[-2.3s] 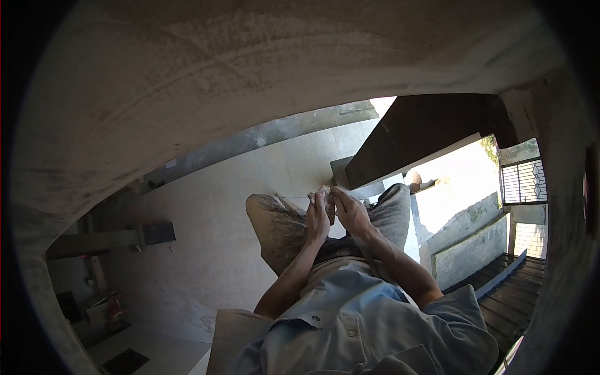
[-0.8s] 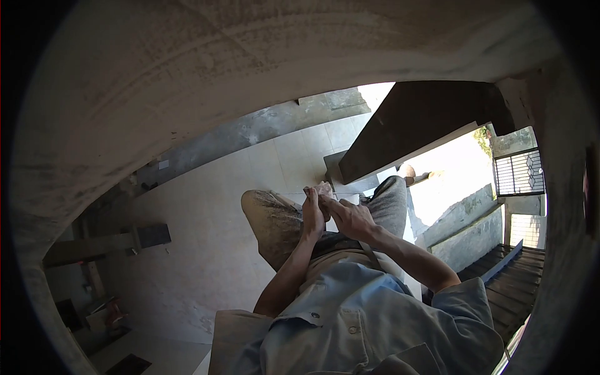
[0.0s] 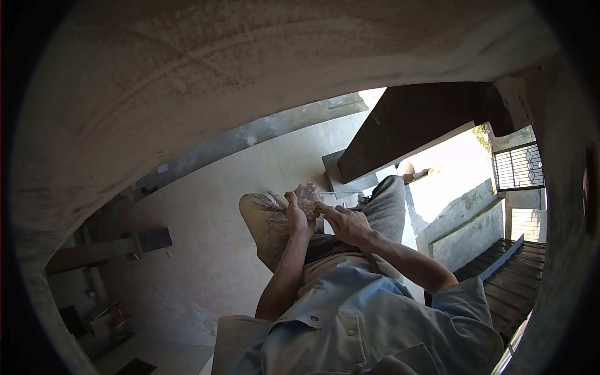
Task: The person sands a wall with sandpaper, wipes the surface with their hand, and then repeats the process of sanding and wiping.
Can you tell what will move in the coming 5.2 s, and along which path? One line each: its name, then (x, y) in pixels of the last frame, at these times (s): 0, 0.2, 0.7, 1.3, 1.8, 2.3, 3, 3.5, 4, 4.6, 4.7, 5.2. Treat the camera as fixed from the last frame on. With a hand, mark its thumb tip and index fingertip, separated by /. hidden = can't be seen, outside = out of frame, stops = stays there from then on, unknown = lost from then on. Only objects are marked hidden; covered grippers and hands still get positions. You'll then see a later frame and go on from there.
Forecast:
reddish-brown sandpaper piece: (308, 200) (308, 200) (307, 198) (314, 197) (318, 199) (319, 203) (314, 197) (309, 200) (150, 332) hidden hidden hidden
left hand: (290, 192)/(304, 183) (289, 192)/(303, 184) (289, 191)/(303, 184) (302, 188)/(312, 183) (306, 187)/(315, 187) (305, 188)/(316, 187) (298, 187)/(311, 183) (297, 190)/(308, 194) (207, 330)/(94, 303) unknown
right hand: (329, 215)/(323, 201) (326, 218)/(320, 204) (324, 217)/(317, 202) (333, 202)/(328, 189) (333, 203)/(327, 190) (332, 201)/(328, 187) (331, 190)/(329, 179) (345, 188)/(344, 185) (340, 195)/(340, 192) stops

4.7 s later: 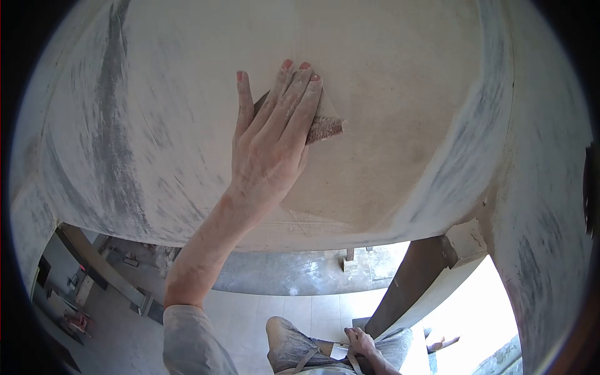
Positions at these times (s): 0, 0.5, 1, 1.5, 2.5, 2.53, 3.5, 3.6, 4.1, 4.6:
reddish-brown sandpaper piece: (305, 117) (302, 114) (326, 128) (323, 152) (303, 225) (300, 235) (296, 240) (297, 226) (291, 216) (295, 211)
left hand: (317, 128)/(316, 93) (314, 130)/(319, 102) (321, 146)/(319, 119) (312, 157)/(314, 131) (311, 219)/(313, 200) (309, 229)/(311, 210) (313, 236)/(306, 215) (310, 222)/(302, 198) (314, 222)/(288, 194) (321, 209)/(275, 174)

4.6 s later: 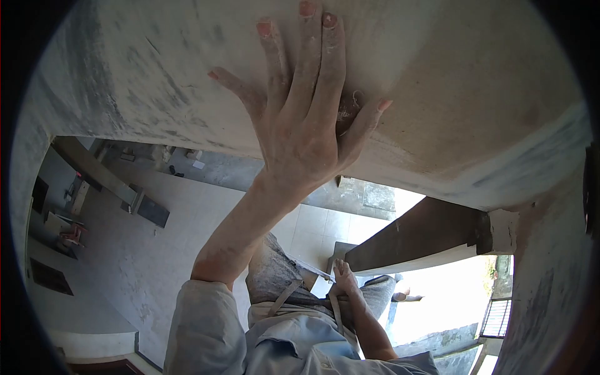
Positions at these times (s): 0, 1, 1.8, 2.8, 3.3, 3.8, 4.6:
reddish-brown sandpaper piece: (342, 111) (307, 148) (264, 129) (288, 164) (324, 218) (331, 245) (341, 240)
left hand: (382, 122)/(325, 39) (316, 164)/(309, 153) (295, 144)/(270, 112) (305, 170)/(300, 139) (326, 226)/(330, 221) (325, 232)/(339, 234) (336, 226)/(347, 228)
right hand: (335, 268)/(341, 265) (336, 269)/(342, 265) (337, 269)/(342, 266) (336, 268)/(342, 264) (357, 251)/(363, 251) (339, 242)/(344, 228) (344, 254)/(347, 247)

